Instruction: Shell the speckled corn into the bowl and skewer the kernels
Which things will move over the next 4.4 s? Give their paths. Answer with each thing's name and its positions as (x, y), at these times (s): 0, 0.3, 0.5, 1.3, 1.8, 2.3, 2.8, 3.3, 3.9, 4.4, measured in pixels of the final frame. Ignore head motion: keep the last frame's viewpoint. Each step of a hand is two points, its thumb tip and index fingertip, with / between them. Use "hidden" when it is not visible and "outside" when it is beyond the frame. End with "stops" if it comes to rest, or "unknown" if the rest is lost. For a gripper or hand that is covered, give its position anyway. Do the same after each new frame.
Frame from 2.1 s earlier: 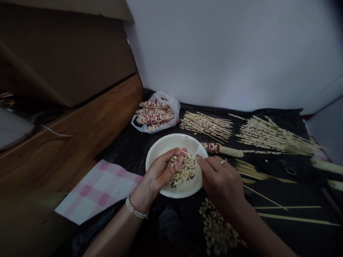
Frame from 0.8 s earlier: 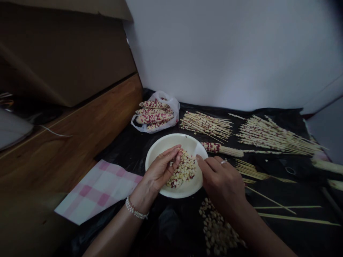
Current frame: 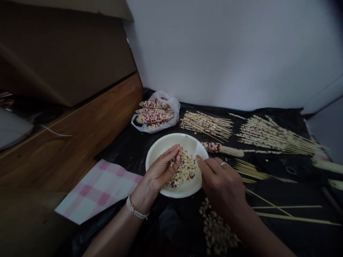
handful of loose speckled corn kernels: (173, 162) (173, 162) (173, 162) (178, 168) (175, 163) (174, 162) (172, 163) (174, 163) (172, 164) (171, 164)
left hand: (178, 152)/(177, 145) (178, 153)/(177, 145) (178, 153)/(178, 145) (186, 157)/(187, 154) (179, 158)/(180, 147) (176, 152)/(183, 148) (173, 148)/(177, 147) (180, 154)/(181, 146) (178, 153)/(178, 147) (176, 152)/(176, 146)

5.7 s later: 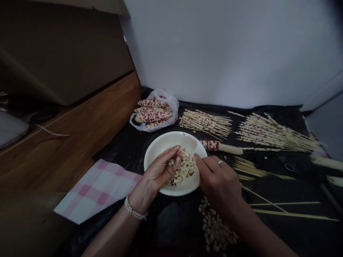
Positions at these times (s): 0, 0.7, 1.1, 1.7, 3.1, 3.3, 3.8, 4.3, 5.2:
left hand: (177, 150)/(178, 147) (179, 163)/(182, 147) (179, 154)/(181, 147) (179, 158)/(182, 148) (176, 151)/(177, 146) (176, 150)/(178, 147) (177, 153)/(179, 146) stops

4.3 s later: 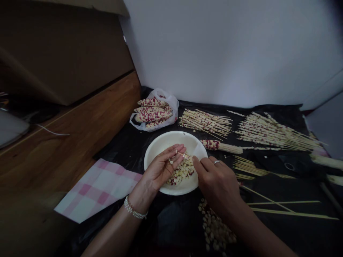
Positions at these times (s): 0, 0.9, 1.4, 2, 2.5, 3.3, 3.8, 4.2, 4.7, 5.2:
bamboo skewer with threaded corn kernels: (235, 181) (234, 182) (234, 180) (235, 182) (234, 184) (233, 189) (211, 183) (214, 197) (220, 165) (224, 175)
handful of loose speckled corn kernels: (171, 161) (172, 163) (172, 160) (173, 161) (174, 162) (170, 157) (169, 157) (168, 157) (166, 156) (171, 160)
left hand: (178, 153)/(178, 145) (179, 152)/(181, 146) (174, 148)/(177, 146) (178, 150)/(178, 148) (180, 151)/(180, 149) (170, 146)/(173, 144) (157, 142)/(159, 142) (165, 143)/(167, 144) (165, 144)/(168, 141) (171, 147)/(172, 144)
right hand: (199, 167)/(194, 158) (199, 168)/(193, 160) (199, 164)/(195, 155) (199, 165)/(194, 155) (199, 167)/(193, 157) (196, 167)/(195, 153) (202, 177)/(199, 185) (202, 180)/(194, 185) (216, 164)/(210, 166) (212, 169)/(199, 163)

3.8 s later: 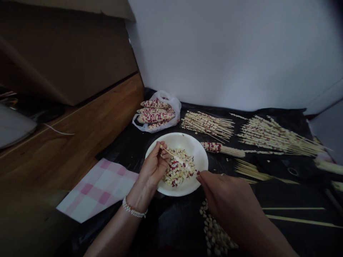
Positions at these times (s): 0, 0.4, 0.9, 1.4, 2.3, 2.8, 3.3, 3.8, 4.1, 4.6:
bamboo skewer with threaded corn kernels: (214, 186) (218, 201) (224, 168) (227, 178) (234, 176) (217, 182) (220, 178) (225, 179) (235, 179) (237, 183)
handful of loose speckled corn kernels: (172, 159) (171, 159) (169, 158) (174, 162) (185, 169) (190, 169) (194, 172) (187, 164) (183, 159) (176, 164)
left hand: (160, 143)/(162, 143) (168, 145)/(170, 146) (169, 145)/(172, 143) (175, 149)/(175, 146) (186, 156)/(188, 153) (175, 146)/(196, 149) (180, 148)/(198, 150) (198, 167)/(198, 160) (185, 157)/(186, 151) (181, 154)/(181, 147)
right hand: (206, 180)/(202, 188) (206, 182)/(198, 188) (220, 167)/(213, 169) (215, 172)/(203, 166) (205, 170)/(194, 154) (193, 172)/(191, 170) (200, 168)/(198, 169) (199, 167)/(194, 160) (206, 163)/(200, 153) (207, 170)/(195, 156)

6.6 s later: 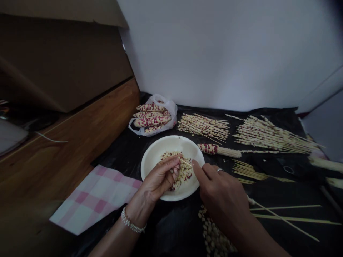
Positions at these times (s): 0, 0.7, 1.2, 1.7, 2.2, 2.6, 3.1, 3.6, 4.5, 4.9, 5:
bamboo skewer with threaded corn kernels: (248, 198) (240, 192) (237, 192) (238, 193) (240, 193) (242, 194) (239, 194) (238, 194) stops
handful of loose speckled corn kernels: (173, 171) (172, 170) (171, 170) (173, 167) (174, 166) (174, 168) (174, 170) (178, 171) (177, 163) (176, 160) (177, 160)
left hand: (180, 160)/(179, 156) (180, 167)/(182, 153) (174, 157)/(176, 156) (176, 157)/(177, 153) (176, 157)/(177, 154) (176, 159)/(176, 154) (180, 159)/(180, 155) (182, 164)/(183, 155) (177, 166)/(176, 150) (177, 160)/(178, 153) (177, 159)/(177, 154)
right hand: (208, 178)/(194, 162) (204, 174)/(195, 162) (203, 174)/(193, 163) (203, 174)/(193, 163) (204, 174)/(194, 162) (205, 174)/(193, 162) (203, 175)/(193, 163) stops

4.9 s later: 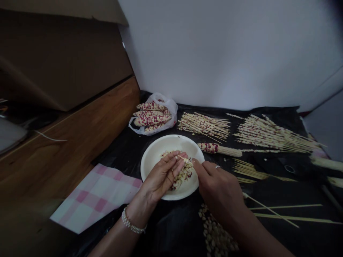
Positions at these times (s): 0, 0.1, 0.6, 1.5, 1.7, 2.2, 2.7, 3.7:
handful of loose speckled corn kernels: (176, 158) (177, 158) (178, 157) (178, 157) (178, 158) (182, 161) (177, 161) (169, 161)
left hand: (177, 159)/(178, 152) (177, 158)/(177, 153) (177, 158)/(177, 152) (178, 159)/(176, 153) (177, 158)/(177, 154) (183, 160)/(181, 159) (189, 175)/(191, 161) (170, 152)/(173, 151)

